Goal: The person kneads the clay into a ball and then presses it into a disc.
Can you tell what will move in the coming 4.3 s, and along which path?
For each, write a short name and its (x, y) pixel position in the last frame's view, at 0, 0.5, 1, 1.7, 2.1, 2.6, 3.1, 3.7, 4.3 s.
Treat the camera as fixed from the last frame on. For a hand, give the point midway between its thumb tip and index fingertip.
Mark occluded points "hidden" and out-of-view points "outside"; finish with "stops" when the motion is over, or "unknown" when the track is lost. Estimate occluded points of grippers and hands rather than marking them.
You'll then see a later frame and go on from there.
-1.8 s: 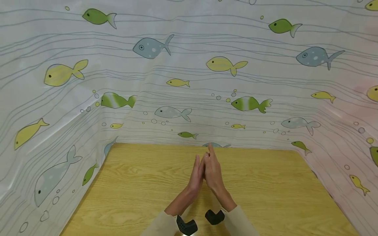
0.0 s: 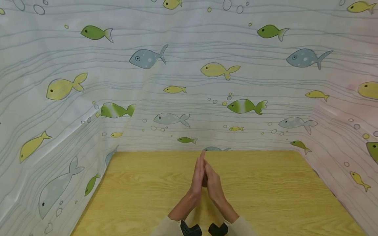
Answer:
brown clay ball: (204, 180) (201, 180) (197, 179) (194, 181) (193, 181) (192, 181) (191, 179) (193, 179) hidden
left hand: (198, 156) (193, 154) (188, 153) (184, 151) (183, 151) (181, 151) (182, 154) (189, 155) (192, 156)
right hand: (201, 165) (201, 167) (198, 169) (195, 172) (194, 173) (193, 174) (192, 173) (189, 167) (192, 163)

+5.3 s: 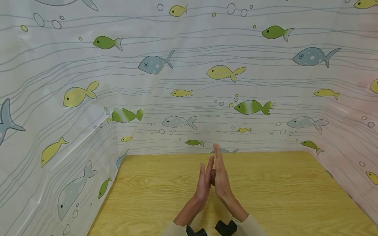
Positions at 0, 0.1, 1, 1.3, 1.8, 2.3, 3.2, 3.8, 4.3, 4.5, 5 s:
brown clay ball: (213, 177) (214, 177) (217, 176) (216, 177) (214, 178) (212, 178) (209, 176) (204, 176) (201, 177) stops
left hand: (204, 161) (204, 161) (202, 163) (201, 161) (199, 159) (198, 155) (197, 150) (189, 148) (187, 149) (187, 150) (194, 154)
right hand: (214, 153) (215, 152) (218, 151) (214, 155) (211, 161) (211, 165) (211, 166) (207, 169) (203, 172) stops

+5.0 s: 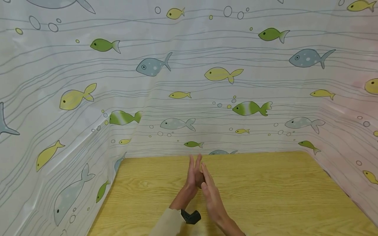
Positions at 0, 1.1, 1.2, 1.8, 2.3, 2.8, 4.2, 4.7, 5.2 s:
brown clay ball: (200, 180) (208, 181) (208, 181) (211, 182) (211, 180) (213, 179) (208, 182) stops
right hand: (201, 174) (211, 166) (211, 165) (212, 161) (212, 159) (215, 157) (206, 164) (207, 167) (207, 169)

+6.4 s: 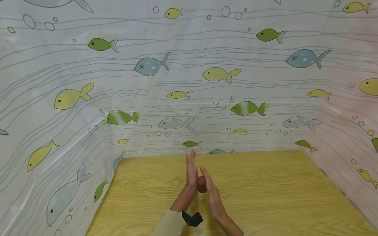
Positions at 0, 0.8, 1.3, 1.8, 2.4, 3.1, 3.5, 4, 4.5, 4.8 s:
brown clay ball: (202, 184) (200, 187) (200, 188) (201, 189) (204, 190) (207, 185) (210, 181) stops
right hand: (202, 174) (199, 176) (199, 176) (200, 172) (203, 169) (206, 161) (207, 154) stops

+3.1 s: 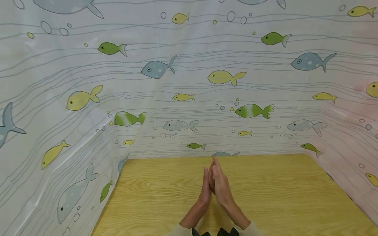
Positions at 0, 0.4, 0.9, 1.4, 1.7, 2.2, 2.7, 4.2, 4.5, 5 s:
brown clay ball: (213, 186) (215, 182) (217, 181) (217, 182) (217, 182) (214, 182) (213, 183) (210, 187) (208, 190) (207, 191)
right hand: (211, 162) (212, 155) (213, 154) (213, 156) (213, 156) (212, 160) (211, 163) (208, 172) (207, 175) (205, 177)

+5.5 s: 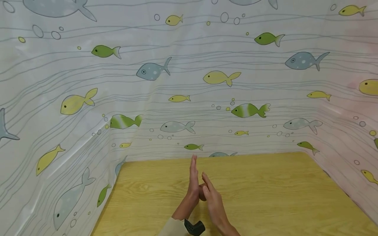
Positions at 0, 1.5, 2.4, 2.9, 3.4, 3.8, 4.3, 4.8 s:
brown clay ball: (203, 192) (207, 193) hidden hidden hidden (214, 194) (216, 190) (216, 187)
left hand: (191, 161) (199, 167) (204, 170) unknown
right hand: (201, 179) (205, 176) (206, 172) (206, 171) (210, 170) (213, 167) (215, 163) (216, 162)

